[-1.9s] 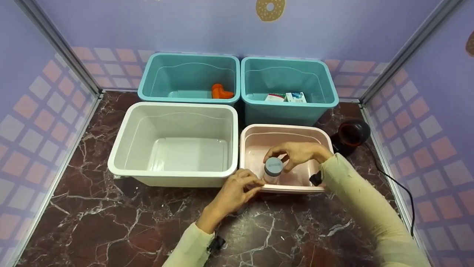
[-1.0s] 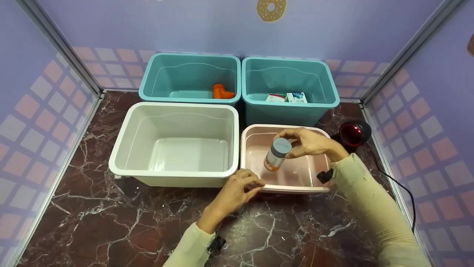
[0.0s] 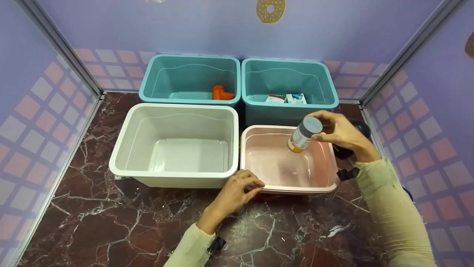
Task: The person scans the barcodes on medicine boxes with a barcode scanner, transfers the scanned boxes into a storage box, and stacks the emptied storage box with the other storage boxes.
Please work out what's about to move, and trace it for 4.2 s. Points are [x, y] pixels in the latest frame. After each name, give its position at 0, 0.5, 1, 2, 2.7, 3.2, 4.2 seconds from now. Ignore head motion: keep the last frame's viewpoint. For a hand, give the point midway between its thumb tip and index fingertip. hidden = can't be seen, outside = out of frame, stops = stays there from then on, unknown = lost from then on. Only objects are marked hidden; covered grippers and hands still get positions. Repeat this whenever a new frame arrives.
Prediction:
white medicine bottle with gray cap: [304, 134] [324, 128] [341, 124] [348, 127] [351, 132] [351, 125] [322, 110]
right hand: [306, 126] [327, 120] [344, 114] [351, 118] [353, 121] [354, 114] [324, 98]

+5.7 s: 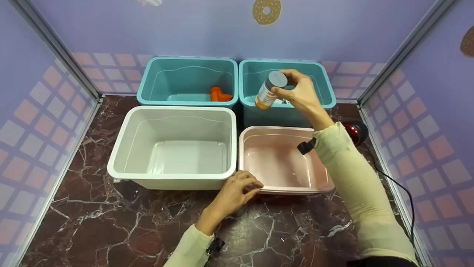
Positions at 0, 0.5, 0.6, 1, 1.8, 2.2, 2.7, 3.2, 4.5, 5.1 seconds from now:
white medicine bottle with gray cap: [270, 90] [257, 83] [254, 82] [243, 80] [229, 83] [225, 86] [224, 89] [225, 93] hidden hidden
right hand: [271, 80] [257, 73] [254, 72] [244, 71] [228, 74] [223, 78] [222, 83] [226, 85] [226, 91] [243, 94]

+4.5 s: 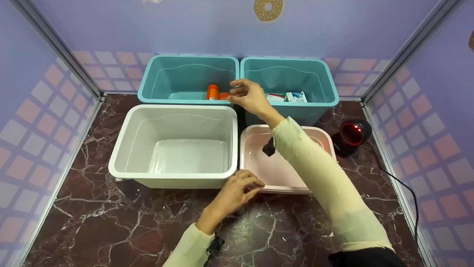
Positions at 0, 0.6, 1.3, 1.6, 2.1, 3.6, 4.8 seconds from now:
right hand: [227, 89] [244, 92] [268, 98] [281, 104] [305, 112] [325, 131] [331, 130]

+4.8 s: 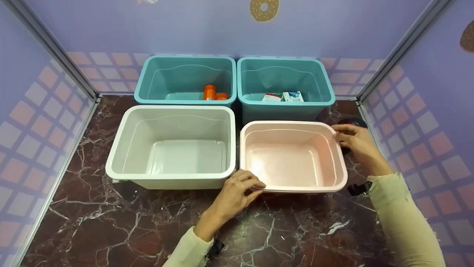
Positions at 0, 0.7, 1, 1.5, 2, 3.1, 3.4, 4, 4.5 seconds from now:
pink plastic storage box: [293, 157] [300, 147] [300, 142] [291, 133] [273, 126] [215, 124] [203, 123] [186, 125] [177, 126]
left hand: [262, 187] [263, 180] [260, 175] [247, 167] [226, 160] [165, 158] [154, 158] [138, 159] [131, 159]
right hand: [328, 129] [343, 114] [344, 108] [340, 100] [327, 94] [275, 91] [264, 92] [246, 94] [238, 94]

